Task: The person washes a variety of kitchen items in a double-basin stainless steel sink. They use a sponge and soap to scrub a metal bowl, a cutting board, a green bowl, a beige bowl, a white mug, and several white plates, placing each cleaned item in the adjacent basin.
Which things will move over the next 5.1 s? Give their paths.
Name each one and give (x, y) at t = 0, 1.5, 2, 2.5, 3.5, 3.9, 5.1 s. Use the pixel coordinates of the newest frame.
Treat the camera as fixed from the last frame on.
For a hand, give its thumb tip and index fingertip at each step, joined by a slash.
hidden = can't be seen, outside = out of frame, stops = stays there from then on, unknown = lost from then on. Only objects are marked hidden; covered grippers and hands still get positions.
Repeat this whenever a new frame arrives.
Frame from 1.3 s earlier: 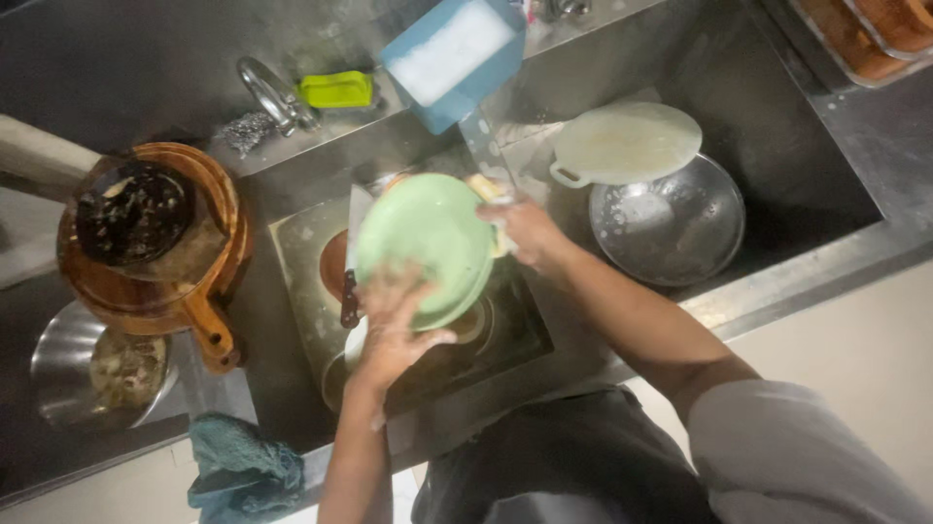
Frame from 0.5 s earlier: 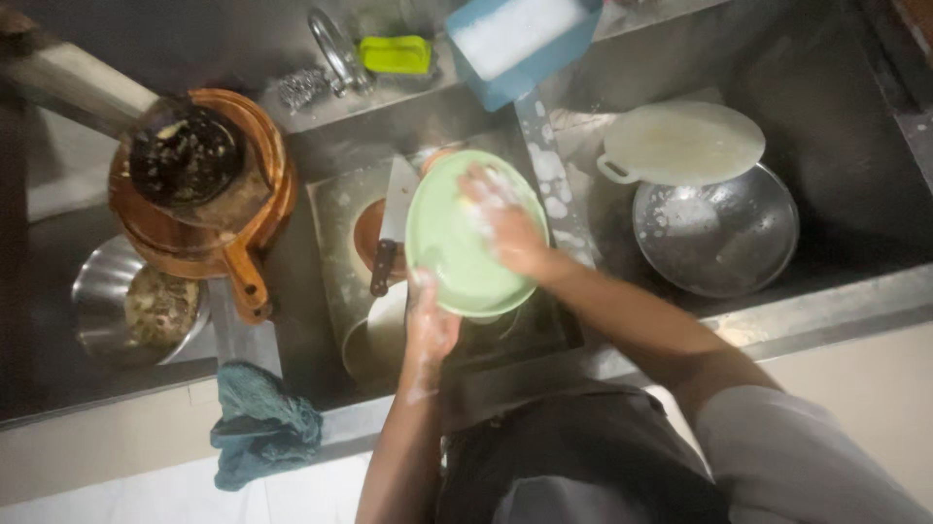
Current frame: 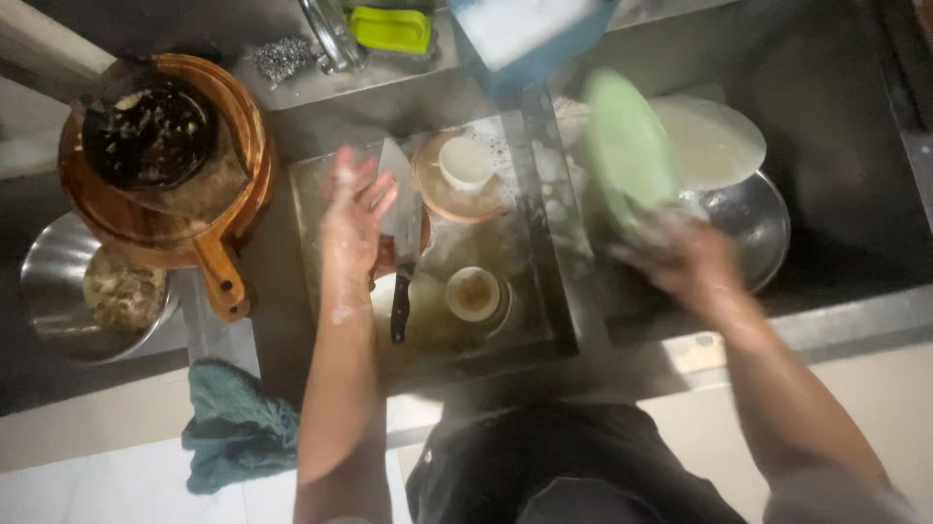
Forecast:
light green bowl: (631, 157) (696, 231) stops
yellow and green sponge: (663, 236) (466, 208) (511, 167) (482, 159) (446, 294) (378, 270) (629, 270)
beige bowl with terracotta rim: (464, 178) (488, 194) (481, 254) (475, 254) (407, 267) (396, 298) (550, 259)
left hand: (350, 177)/(355, 159) (445, 222)/(446, 197) (412, 250)/(423, 233) (407, 257)/(427, 237) (401, 288)/(365, 270) (380, 321)/(327, 293) (421, 290)/(421, 280)
right hand: (650, 236)/(645, 220) (468, 192)/(465, 161) (519, 188)/(510, 166) (485, 172)/(483, 157) (463, 321)/(432, 280) (403, 310)/(372, 277) (652, 301)/(614, 263)

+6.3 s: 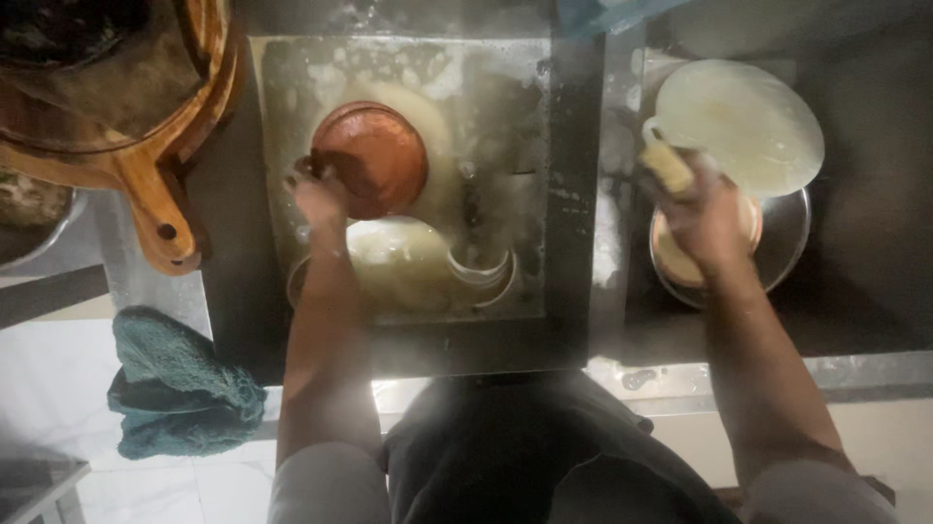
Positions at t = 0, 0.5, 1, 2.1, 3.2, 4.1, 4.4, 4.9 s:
yellow and green sponge: (668, 166) (669, 78) outside (537, 185) (523, 249) (486, 258) (468, 250) (481, 216)
small white cup: (478, 262) (480, 254) (483, 245) (522, 248) (474, 241) (470, 248) (472, 250) (464, 249)
left hand: (327, 162)/(296, 148) (497, 270)/(495, 248) (463, 239)/(473, 234) (501, 243)/(501, 216) (440, 249)/(451, 223) (455, 219)/(447, 189) (460, 224)/(454, 183) (444, 229)/(460, 190)

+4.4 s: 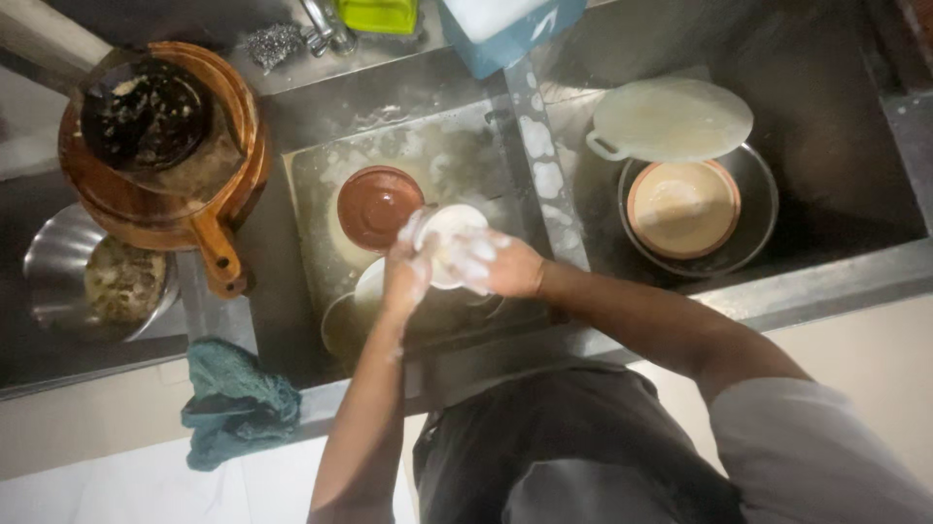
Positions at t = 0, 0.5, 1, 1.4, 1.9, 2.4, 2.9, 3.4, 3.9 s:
yellow and green sponge: (455, 256) (462, 230) (455, 236) (644, 196) (595, 199) (545, 202) (507, 251) (486, 254) (463, 262)
small white cup: (450, 245) (456, 262) (458, 208) (629, 166) (667, 217) stops
small white bowl: (482, 279) (482, 279) (482, 279) (482, 279) (492, 288) (492, 230) (491, 205) (471, 259) (457, 230)
left hand: (439, 230)/(429, 203) (438, 251)/(445, 219) (446, 207)/(437, 177) (505, 243)/(498, 224) (493, 290)/(486, 288) (482, 247)/(491, 233) (486, 257)/(484, 234) (447, 249)/(463, 234) (440, 244)/(423, 222)
right hand: (459, 293)/(440, 274) (483, 261)/(463, 250) (472, 249)/(448, 222) (680, 188)/(642, 174) (660, 199)/(671, 201) (543, 216)/(535, 197) (477, 249)/(477, 238) (469, 275)/(477, 262) (473, 281)/(446, 256)

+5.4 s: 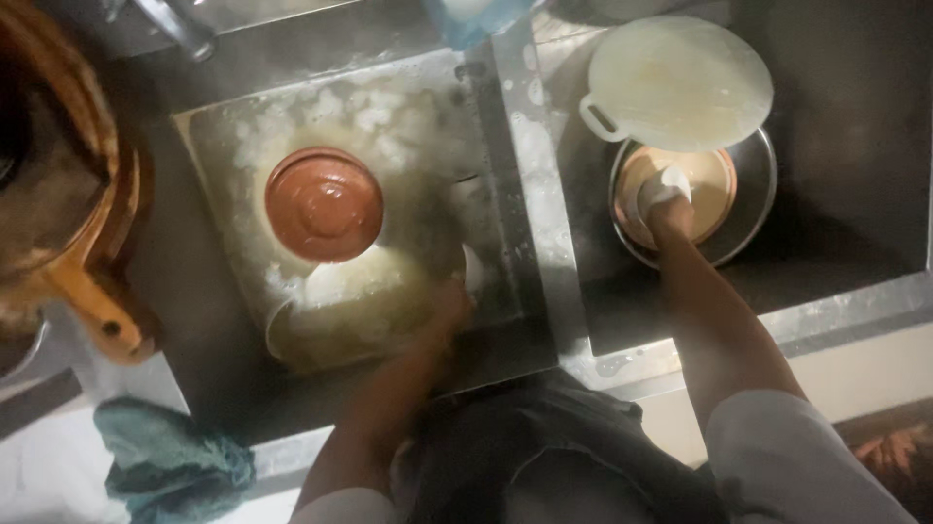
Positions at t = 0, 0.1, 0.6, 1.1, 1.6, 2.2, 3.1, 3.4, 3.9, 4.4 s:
yellow and green sponge: hidden hidden (500, 253) (482, 202) (509, 265) (464, 241) (429, 230) (427, 266) (437, 223) hidden
small white bowl: (671, 191) (662, 189) (670, 215) stops
medium white bowl: (469, 272) (463, 274) (470, 215) (463, 243) (463, 229) (439, 292) (419, 279) (413, 259) (444, 286) (663, 182)
left hand: (482, 291)/(469, 270) (470, 280)/(459, 263) (447, 255)/(448, 232) (430, 274)/(423, 249) (454, 309)/(476, 294) (403, 298)/(394, 245) (370, 279)/(351, 226) (389, 274)/(353, 225) (419, 266)/(415, 216) (446, 236)/(446, 201)
right hand: (654, 191)/(663, 183) (648, 186)/(659, 176) (489, 268)/(484, 234) (478, 243)/(458, 212) (552, 219)/(497, 214) (434, 268)/(452, 222) (443, 291)/(413, 265) (433, 318)/(396, 311) (464, 244)/(432, 240) (610, 239)/(604, 214)

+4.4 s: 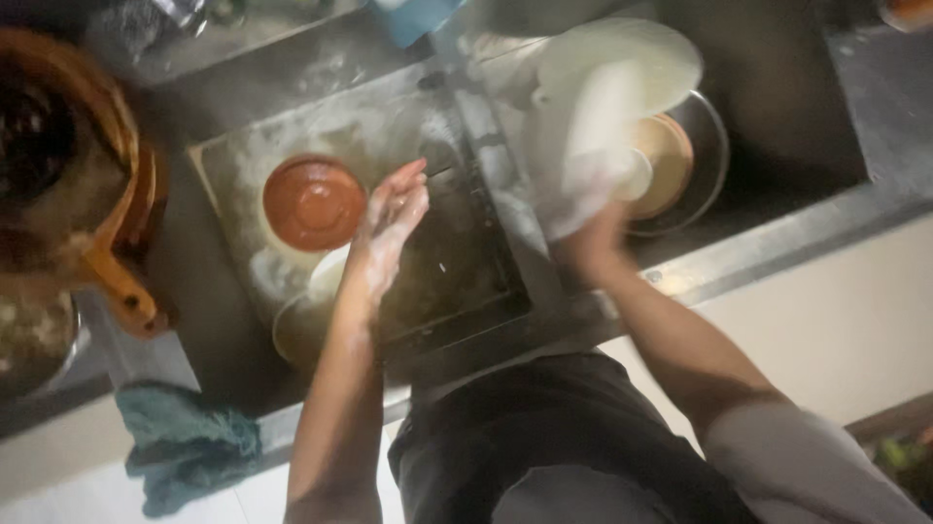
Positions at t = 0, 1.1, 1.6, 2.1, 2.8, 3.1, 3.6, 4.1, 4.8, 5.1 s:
yellow and green sponge: hidden (642, 148) (475, 196) (421, 227) (481, 156) (436, 302) (518, 245) (614, 178) (513, 217) (468, 234)
medium white bowl: (601, 134) (644, 172) (645, 164) stops
white mug with dark lettering: hidden (463, 214) (467, 245) (433, 263) (445, 229) (413, 264) (437, 245) (537, 124) (562, 173) (552, 186)
large white plate: (338, 279) (338, 279) (338, 279) (338, 279) (338, 279) (338, 279) (338, 279) (338, 279) (388, 289) (391, 270)
left hand: (415, 203)/(414, 178) (464, 216)/(462, 204) (437, 209)/(434, 199) (385, 200)/(380, 189) (369, 252)/(393, 221) (397, 254)/(379, 227) (389, 216)/(410, 205) (423, 196)/(424, 172) (365, 279)/(348, 265) (375, 268)/(376, 280)
right hand: (565, 191)/(558, 175) (610, 150)/(630, 142) (475, 232)/(471, 209) (415, 266)/(415, 237) (458, 157)/(454, 156) (428, 289)/(426, 278) (408, 268)/(403, 235) (585, 154)/(580, 141) (543, 180)/(547, 171) (541, 177)/(537, 171)

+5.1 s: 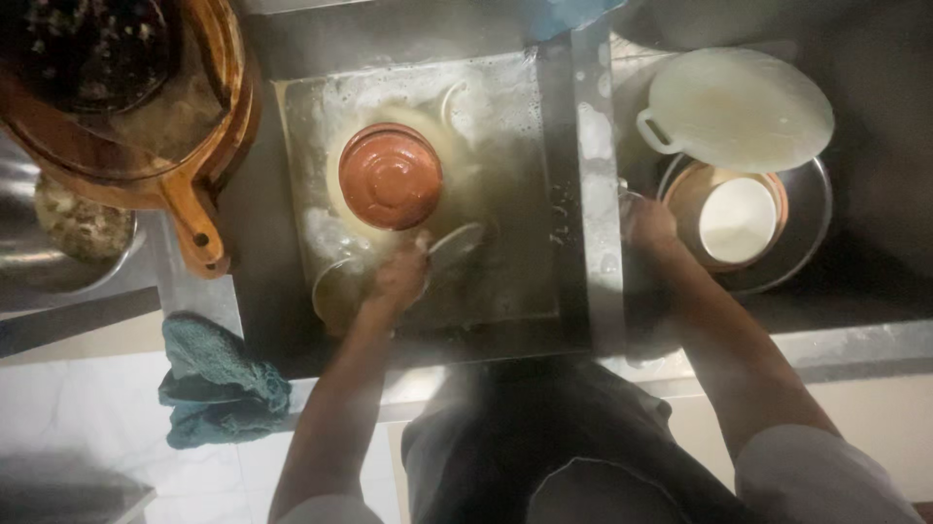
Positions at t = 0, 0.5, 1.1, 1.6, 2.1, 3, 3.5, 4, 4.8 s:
yellow and green sponge: (548, 255) (462, 266) (502, 151) (444, 180) (482, 247) (655, 210) (744, 191) (823, 147) (762, 154)
white mug with dark lettering: (630, 213) (637, 235) stops
large white plate: (442, 255) (484, 221) (521, 258) (524, 247) (437, 196) (509, 204) (617, 165) (760, 110) (739, 87)
round white bowl: (344, 293) (344, 293) (344, 293) (344, 293) (344, 293) (344, 293) (344, 293) (345, 289) (376, 291)
left hand: (427, 249)/(423, 258) (404, 226)/(397, 208) (477, 261)/(452, 223) (468, 253)/(458, 215) (360, 230)/(354, 212) (442, 221)/(439, 189) (529, 188)/(511, 157) (360, 281)/(344, 270) (393, 288)/(409, 264)
right hand: (620, 200)/(617, 192) (443, 280)/(433, 262) (486, 148)/(496, 138) (457, 189)/(449, 162) (468, 274)/(467, 249) (567, 279)/(478, 253) (684, 215)/(687, 190) (786, 124)/(788, 113) (758, 134)/(793, 135)

